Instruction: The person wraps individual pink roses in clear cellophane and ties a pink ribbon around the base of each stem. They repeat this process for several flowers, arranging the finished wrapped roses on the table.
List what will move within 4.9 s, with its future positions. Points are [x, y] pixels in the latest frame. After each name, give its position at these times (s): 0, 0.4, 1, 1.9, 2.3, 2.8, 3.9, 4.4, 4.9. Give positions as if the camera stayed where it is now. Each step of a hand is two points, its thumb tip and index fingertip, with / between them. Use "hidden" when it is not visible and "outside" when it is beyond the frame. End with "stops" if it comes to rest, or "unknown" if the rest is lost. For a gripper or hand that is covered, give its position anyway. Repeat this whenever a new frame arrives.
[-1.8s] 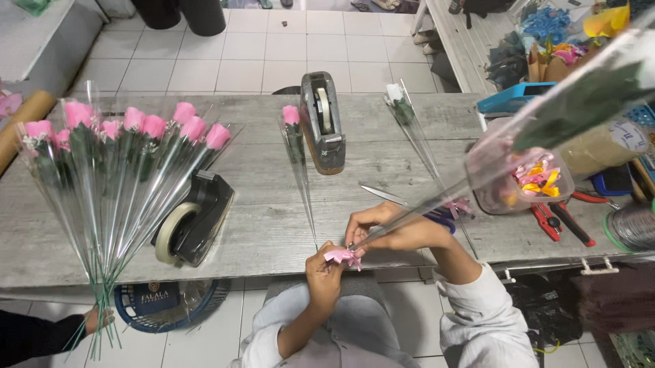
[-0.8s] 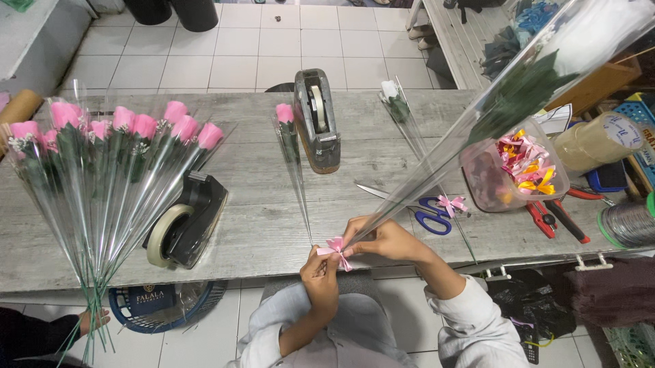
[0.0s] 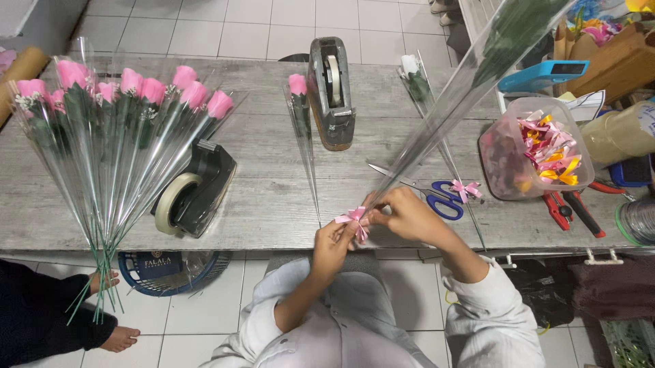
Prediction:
white rose in clear cellophane: [450, 107] [425, 107] [378, 87] [414, 114] [394, 99] [401, 110] [455, 137] [489, 141] [484, 157]
pink ribbon bow: [354, 220] [350, 221] [338, 215] [345, 227] [335, 217] [340, 227] [369, 240] [381, 240] [382, 242]
left hand: [360, 220]/[366, 221] [359, 217]/[361, 221] [339, 210]/[348, 225] [347, 228]/[352, 231] [342, 218]/[346, 225] [344, 224]/[346, 236] [376, 236]/[374, 254] [387, 237]/[389, 246] [376, 238]/[390, 246]
right hand: [360, 219]/[361, 218] [360, 218]/[365, 213] [350, 216]/[348, 218] [356, 235]/[355, 231] [344, 228]/[348, 226] [354, 229]/[353, 221] [379, 243]/[372, 239] [387, 237]/[380, 236] [381, 260]/[383, 238]

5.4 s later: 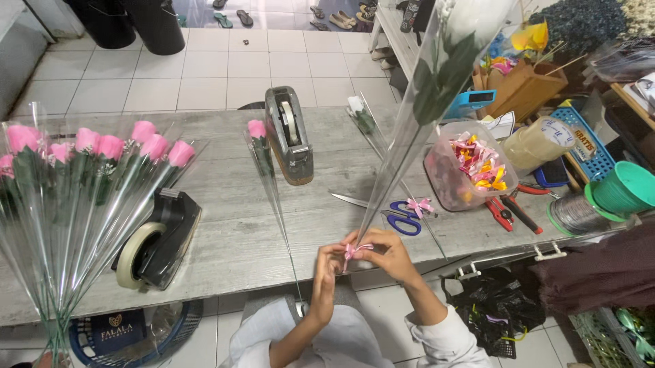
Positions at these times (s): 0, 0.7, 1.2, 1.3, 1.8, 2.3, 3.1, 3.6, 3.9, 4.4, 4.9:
white rose in clear cellophane: [412, 143] [343, 169] [392, 190] [388, 188] [374, 170] [376, 179] [301, 128] [295, 130] [291, 133] [277, 144] [273, 136]
pink ribbon bow: [353, 251] [356, 259] [359, 273] [358, 272] [350, 262] [349, 264] [336, 248] [333, 244] [334, 245] [337, 235] [339, 229]
left hand: [326, 274]/[345, 250] [353, 241]/[348, 217] [368, 269]/[366, 257] [369, 266]/[368, 255] [355, 249]/[352, 250] [358, 252]/[356, 246] [339, 217]/[336, 208] [337, 218]/[334, 207] [336, 221]/[331, 212] stops
right hand: [351, 255]/[350, 253] [354, 265]/[352, 262] [362, 264]/[369, 265] [359, 264]/[365, 267] [349, 257]/[349, 261] [353, 257]/[355, 260] [338, 260]/[341, 244] [348, 242]/[338, 238] [331, 250]/[335, 240] [332, 237]/[332, 232] [335, 231]/[334, 236]

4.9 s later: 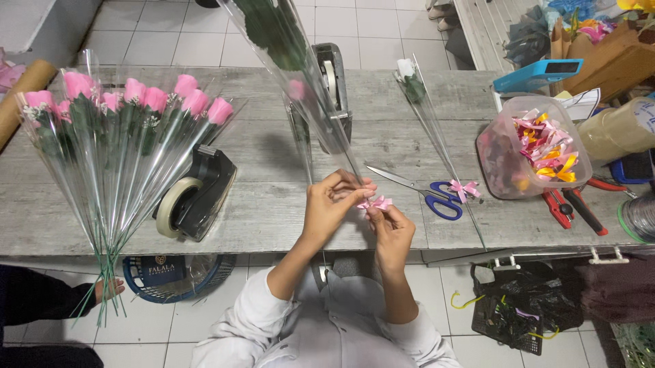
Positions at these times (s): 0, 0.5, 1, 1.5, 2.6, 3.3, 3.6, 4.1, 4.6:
white rose in clear cellophane: [315, 97] [316, 102] [332, 88] [383, 78] [413, 97] [505, 144] [524, 171] [481, 140] [415, 108]
pink ribbon bow: [375, 203] [373, 207] [370, 204] [368, 202] [366, 213] [378, 250] [386, 257] [374, 248] [359, 238]
left hand: [376, 193]/[367, 185] [377, 215]/[369, 209] [372, 206]/[367, 203] [376, 207]/[372, 200] [373, 216]/[368, 206] [381, 253]/[380, 246] [389, 261]/[386, 251] [375, 248]/[371, 241] [363, 237]/[357, 234]
right hand: [371, 205]/[369, 210] [377, 209]/[371, 215] [369, 213]/[367, 211] [366, 213]/[367, 208] [383, 202]/[373, 190] [382, 248]/[385, 247] [387, 250]/[390, 258] [374, 245]/[376, 246] [371, 241]/[377, 240]

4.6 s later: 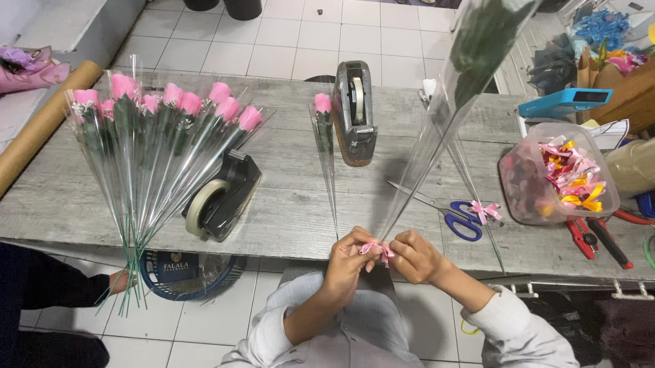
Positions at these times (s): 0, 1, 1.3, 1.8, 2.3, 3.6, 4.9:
white rose in clear cellophane: [440, 128] [407, 97] [418, 109] [402, 99] [490, 97] [495, 153] [495, 153]
pink ribbon bow: [377, 250] [374, 232] [382, 228] [391, 227] [501, 210] stops
pink rose in clear cellophane: [327, 166] [327, 166] [327, 166] [327, 166] [327, 166] [323, 171] [506, 166]
left hand: [381, 249]/[374, 246] [373, 230]/[369, 229] [381, 230]/[379, 223] [390, 227]/[386, 219] [392, 241]/[375, 206] [323, 240]/[313, 228] [448, 258]/[455, 258]
right hand: [389, 254]/[394, 254] [367, 241]/[374, 233] [378, 234]/[382, 231] [383, 233]/[386, 233] [496, 222]/[501, 216] [563, 225]/[565, 225] [601, 162]/[602, 157]

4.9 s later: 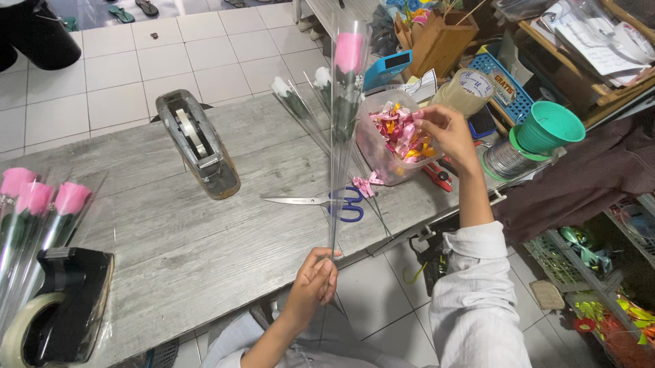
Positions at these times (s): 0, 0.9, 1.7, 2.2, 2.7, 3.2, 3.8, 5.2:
pink rose in clear cellophane: [339, 158] [311, 145] [291, 161] [261, 161] [281, 160] [264, 158] [244, 162] [243, 143]
pink ribbon bow: [411, 125] [400, 191] [310, 275] [279, 280] [296, 264] [300, 250] [287, 268] [245, 254]
left hand: [331, 261]/[340, 255] [326, 257]/[321, 262] [305, 267]/[303, 264] [289, 267]/[288, 264] [258, 268]/[268, 259] [262, 262]/[260, 256] [264, 266]/[258, 264] [257, 249]/[258, 249]
right hand: [414, 123]/[414, 118] [397, 189]/[395, 179] [318, 267]/[337, 240] [291, 282]/[288, 281] [299, 265]/[294, 264] [302, 254]/[301, 246] [290, 267]/[291, 265] [249, 258]/[248, 256]

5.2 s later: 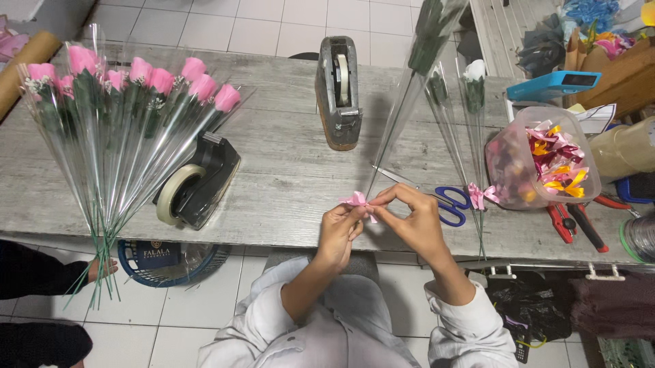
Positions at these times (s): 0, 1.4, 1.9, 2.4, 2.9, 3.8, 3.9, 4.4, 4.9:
pink rose in clear cellophane: [404, 102] [461, 140] [494, 169] [464, 141] [423, 128] [420, 111] [425, 115] [396, 103] [380, 103]
pink ribbon bow: [359, 203] [369, 227] [371, 234] [366, 228] [362, 220] [366, 211] [367, 212] [364, 213] [361, 212]
left hand: [364, 205]/[365, 206] [370, 225]/[368, 230] [378, 235]/[374, 239] [370, 225]/[366, 233] [361, 219]/[364, 225] [366, 206]/[367, 213] [368, 209]/[368, 215] [362, 210]/[369, 217] [363, 206]/[363, 214]
right hand: [370, 208]/[372, 205] [377, 230]/[370, 217] [378, 241]/[372, 232] [369, 230]/[367, 224] [365, 223]/[368, 221] [372, 209]/[371, 211] [375, 209]/[369, 213] [369, 222]/[371, 217] [369, 212]/[365, 206]

